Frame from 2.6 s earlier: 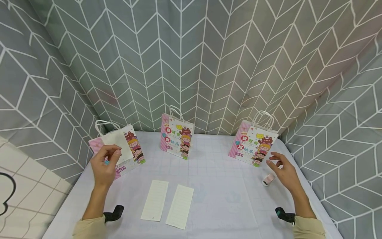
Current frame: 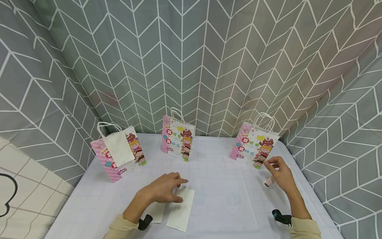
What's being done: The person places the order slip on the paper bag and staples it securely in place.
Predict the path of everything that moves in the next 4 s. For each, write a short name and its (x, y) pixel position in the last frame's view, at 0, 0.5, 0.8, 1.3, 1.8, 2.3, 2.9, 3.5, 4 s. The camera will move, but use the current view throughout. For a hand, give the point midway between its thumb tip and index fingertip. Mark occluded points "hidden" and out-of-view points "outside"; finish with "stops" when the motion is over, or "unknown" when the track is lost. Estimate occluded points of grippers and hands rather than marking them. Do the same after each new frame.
pink cartoon-print paper bag: (254, 145) (254, 145) (253, 145) (250, 146) (249, 147) (247, 149) (242, 151) (236, 154) (229, 157)
white paper order slip: (181, 208) (181, 208) (181, 208) (181, 209) (182, 209) (181, 208) (182, 207) (183, 204) (186, 199)
left hand: (184, 194) (182, 198) (182, 200) (183, 201) (182, 200) (182, 200) (183, 196) (185, 189) (187, 185)
right hand: (268, 162) (268, 157) (266, 159) (263, 159) (262, 160) (261, 161) (257, 162) (251, 164) (245, 166)

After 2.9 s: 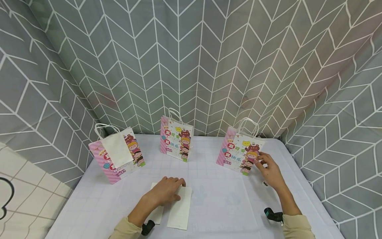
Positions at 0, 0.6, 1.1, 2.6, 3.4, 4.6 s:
pink cartoon-print paper bag: (241, 151) (234, 154) (227, 157) (209, 164) (202, 166) (200, 168)
white paper order slip: (180, 207) (181, 204) (185, 199) (195, 176) (199, 169) (199, 164)
left hand: (181, 196) (184, 190) (186, 185) (190, 173) (193, 164) (193, 151)
right hand: (256, 161) (250, 164) (243, 165) (224, 170) (219, 171) (217, 172)

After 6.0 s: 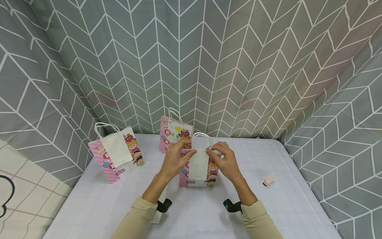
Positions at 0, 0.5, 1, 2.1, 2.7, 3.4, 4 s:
right hand: (206, 153) (207, 153) (207, 152) (206, 153) (217, 155) (239, 167) (257, 174)

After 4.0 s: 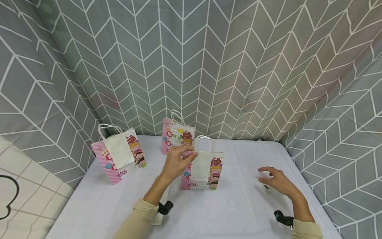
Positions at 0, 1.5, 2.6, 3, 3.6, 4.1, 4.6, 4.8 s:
small pink stapler: (267, 186) (269, 182) (265, 175) (254, 165) (239, 150) (226, 139) (211, 140) (209, 142)
right hand: (259, 176) (270, 180) (261, 175) (249, 165) (235, 147) (222, 136) (206, 137) (205, 139)

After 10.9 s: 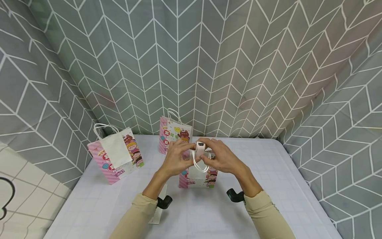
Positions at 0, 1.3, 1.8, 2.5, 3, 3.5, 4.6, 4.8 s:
small pink stapler: (200, 149) (199, 149) (200, 151) (200, 150) (201, 149) (201, 148) (213, 139) (216, 139)
left hand: (198, 155) (198, 154) (197, 156) (198, 155) (196, 154) (193, 153) (191, 155) (190, 156)
right hand: (198, 150) (198, 150) (198, 152) (198, 150) (199, 149) (199, 149) (211, 140) (215, 140)

